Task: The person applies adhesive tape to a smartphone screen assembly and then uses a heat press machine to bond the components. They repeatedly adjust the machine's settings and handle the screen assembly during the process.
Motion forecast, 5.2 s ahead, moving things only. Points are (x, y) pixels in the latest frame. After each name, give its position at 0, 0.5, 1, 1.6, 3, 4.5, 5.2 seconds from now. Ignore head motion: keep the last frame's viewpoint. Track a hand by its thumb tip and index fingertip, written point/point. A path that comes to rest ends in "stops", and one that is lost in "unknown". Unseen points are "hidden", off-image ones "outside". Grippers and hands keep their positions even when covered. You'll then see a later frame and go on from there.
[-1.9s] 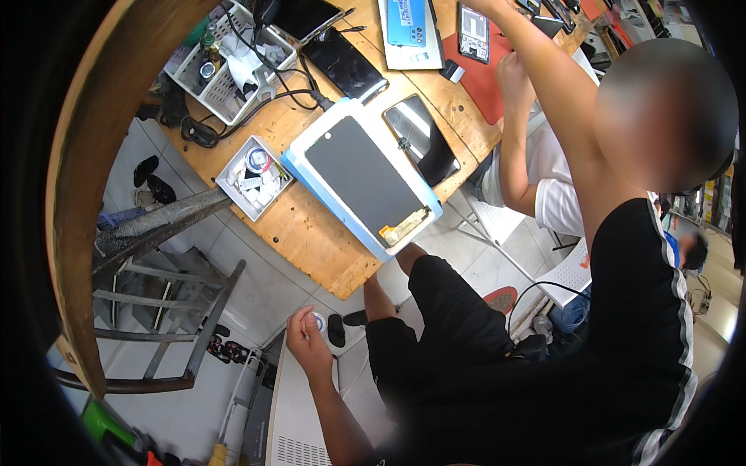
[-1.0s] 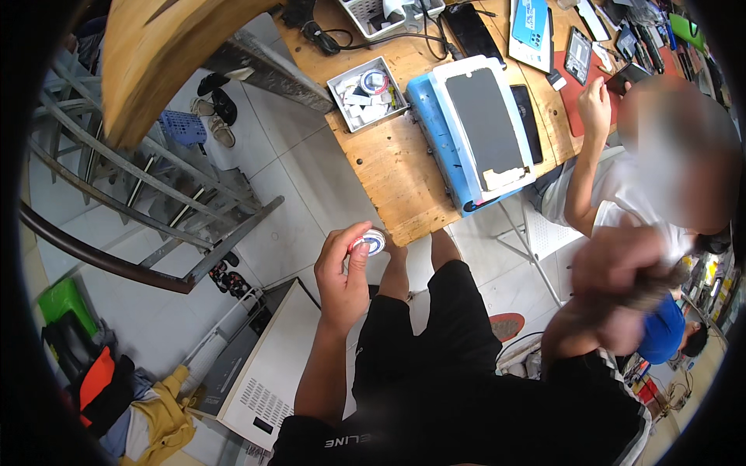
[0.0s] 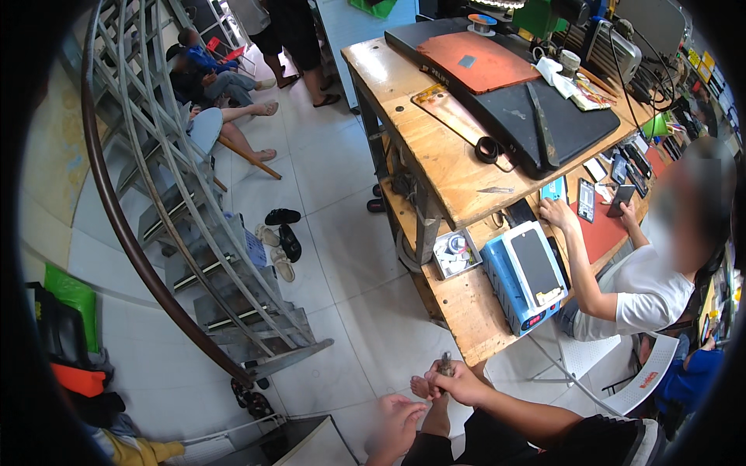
metal tool wrapped in tangled wire: (444, 368) (454, 370) (472, 387) hidden (522, 386) (499, 407) (511, 422)
left hand: (421, 413)/(423, 408) (410, 410)/(416, 404) (438, 411)/(442, 400) (463, 404)/(464, 392) (456, 396)/(454, 390) (450, 400)/(451, 397) (455, 402)/(453, 399)
right hand: (426, 376)/(430, 384) (440, 377)/(447, 376) (458, 398)/(462, 389) (467, 415)/(475, 408) (503, 391)/(509, 384) (480, 406)/(486, 391) (484, 406)/(502, 408)

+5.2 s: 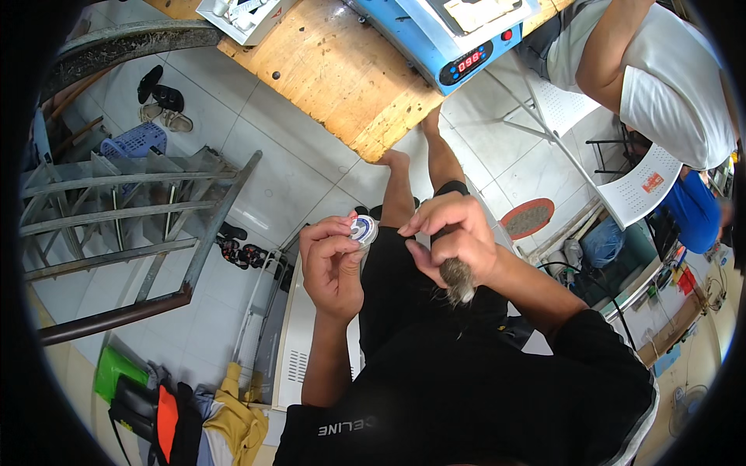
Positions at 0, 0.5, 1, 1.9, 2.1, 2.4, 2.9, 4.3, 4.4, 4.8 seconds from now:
small round wire spool with blue and white label: (362, 230) (369, 233) (372, 239) (369, 239) (375, 240) (372, 239) (365, 246) (362, 241) (362, 240) (372, 242)
metal tool wrapped in tangled wire: (457, 278) (432, 297) (425, 288) (412, 235) (408, 230) (420, 228) (421, 241) (437, 203) (443, 201) (426, 226)
left hand: (359, 247)/(352, 245) (362, 245)/(355, 240) (362, 248)/(353, 241) (364, 243)/(357, 233) (368, 244)/(362, 235) (369, 246)/(356, 238) (368, 251)/(351, 242) (359, 248)/(351, 232) (361, 248)/(353, 231) (371, 247)/(367, 230)
right hand: (409, 244)/(436, 256) (406, 263)/(417, 259) (398, 252)/(413, 250) (400, 243)/(406, 226) (401, 240)/(403, 223) (396, 234)/(411, 222) (402, 247)/(403, 232) (408, 217)/(422, 203) (411, 216)/(425, 203) (403, 239)/(409, 221)

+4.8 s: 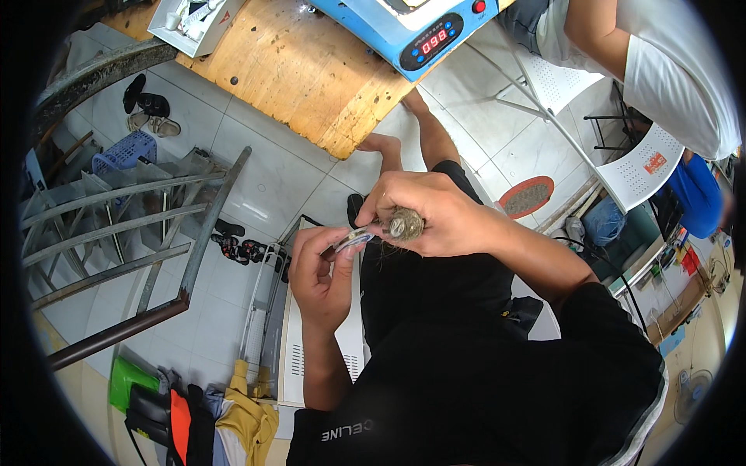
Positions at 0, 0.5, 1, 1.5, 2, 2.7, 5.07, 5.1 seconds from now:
small round wire spool with blue and white label: (350, 242) (355, 239) (343, 227) (352, 247) (359, 251) (366, 255) (398, 249) (395, 244)
metal tool wrapped in tangled wire: (403, 225) (390, 232) (415, 190) (396, 192) (364, 232) (396, 158) (400, 190) (407, 190)
left hand: (350, 247)/(344, 231) (347, 247)/(346, 220) (340, 236)/(329, 215) (342, 235)/(349, 227) (339, 240)/(339, 241) (365, 240)/(368, 234) (386, 233)/(394, 225) (384, 233)/(390, 224)
right hand: (380, 240)/(383, 221) (379, 237)/(381, 216) (386, 201)/(401, 192) (366, 215)/(357, 186) (360, 255)/(367, 239) (381, 177)/(389, 165) (406, 229)/(410, 208) (405, 222)/(412, 204)

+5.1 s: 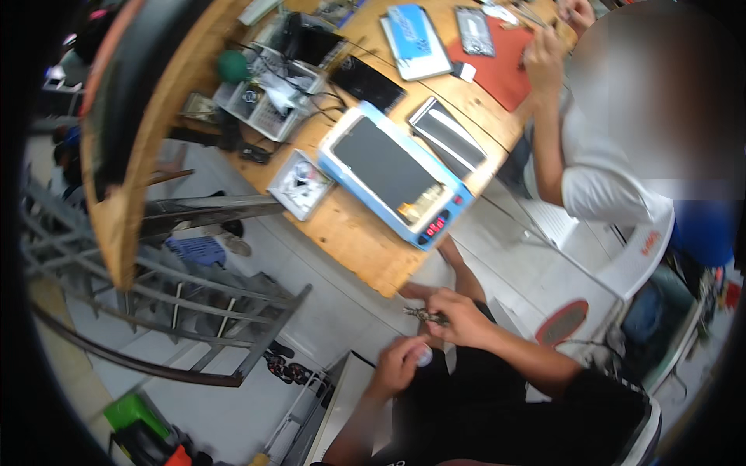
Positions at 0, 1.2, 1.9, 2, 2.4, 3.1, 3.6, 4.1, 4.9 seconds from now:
small round wire spool with blue and white label: (422, 355) (359, 241) (349, 230) (330, 225) (358, 245) (343, 280) (382, 273) (386, 255) (293, 254)
metal tool wrapped in tangled wire: (431, 317) (500, 216) (537, 186) (520, 184) (539, 138) (428, 75) (391, 51) (433, 56) (495, 69)
left hand: (414, 347)/(419, 341) (356, 229)/(363, 226) (342, 218)/(348, 213) (326, 213)/(331, 208) (349, 235)/(355, 224) (336, 270)/(341, 264) (378, 266)/(378, 253) (383, 249)/(382, 232) (287, 247)/(289, 240)
right hand: (430, 339)/(435, 326) (478, 226)/(486, 208) (514, 191)/(521, 176) (498, 192)/(505, 174) (516, 144)/(522, 130) (418, 94)/(416, 73) (388, 68)/(384, 46) (469, 23)/(476, 7) (478, 79)/(482, 70)

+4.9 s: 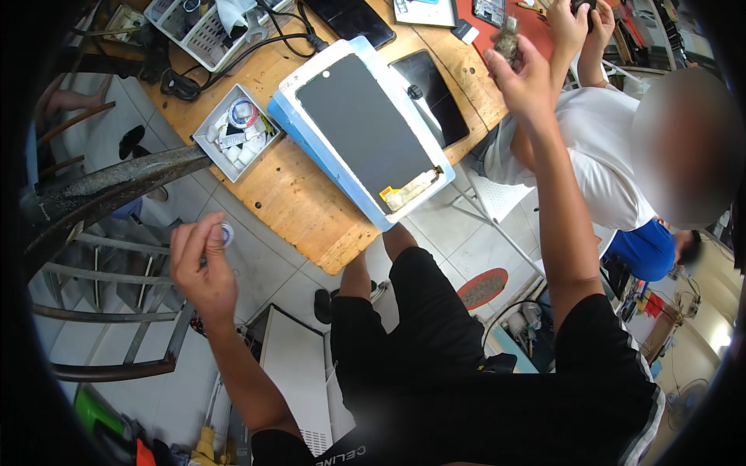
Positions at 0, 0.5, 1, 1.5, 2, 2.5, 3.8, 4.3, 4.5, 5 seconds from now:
small round wire spool with blue and white label: (223, 234) (157, 260) (216, 261) (309, 259) (275, 281) (248, 300) hidden hidden hidden (336, 330)
metal tool wrapped in tangled wire: (506, 47) (436, 110) (464, 18) (438, 40) (410, 68) outside (331, 333) (341, 362) (355, 298) (359, 348)
left hand: (215, 224)/(218, 215) (145, 248)/(146, 241) (206, 255)/(212, 258) (317, 235)/(319, 243) (242, 313)/(246, 317) (247, 284)/(253, 293) (244, 338)/(247, 342) (331, 325)/(328, 324) (342, 324)/(341, 322) (339, 326)/(343, 313)
right hand: (484, 50)/(489, 42) (419, 130)/(416, 105) (448, 35)/(445, 11) outside (404, 87)/(399, 60) outside (340, 336)/(322, 328) (357, 358)/(346, 346) (348, 319)/(347, 302) (373, 338)/(362, 324)

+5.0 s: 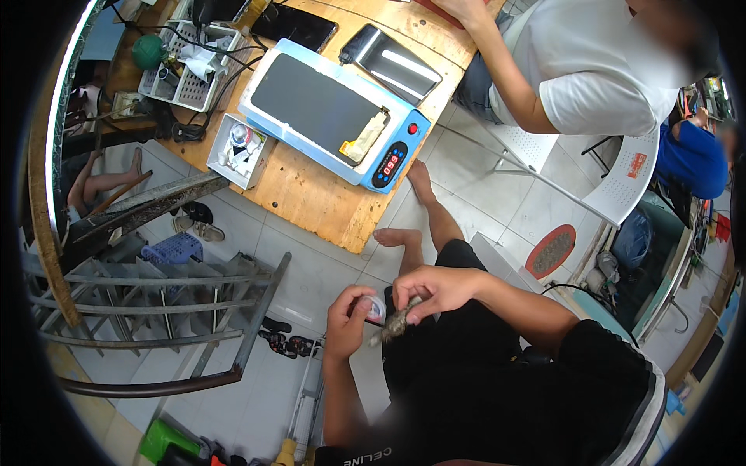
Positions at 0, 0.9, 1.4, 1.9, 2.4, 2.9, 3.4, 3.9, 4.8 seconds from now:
small round wire spool with blue and white label: (373, 309) (299, 198) (300, 191) (249, 201) (245, 221) (272, 227) (266, 204) (199, 242) (235, 184)
metal tool wrapped in tangled wire: (396, 324) (448, 147) (490, 103) (426, 78) (391, 7) outside outside (380, 59) outside
left hand: (375, 305)/(377, 291) (298, 186)/(302, 176) (296, 179)/(304, 165) (239, 189)/(246, 176) (235, 217)/(238, 207) (262, 217)/(268, 214) (274, 181)/(276, 185) (199, 221)/(205, 224) (241, 158)/(244, 162)
right hand: (409, 311)/(396, 299) (426, 157)/(442, 134) (465, 112)/(477, 89) (412, 91)/(421, 65) (375, 21)/outside outside outside (373, 81)/(366, 56) (416, 11)/outside

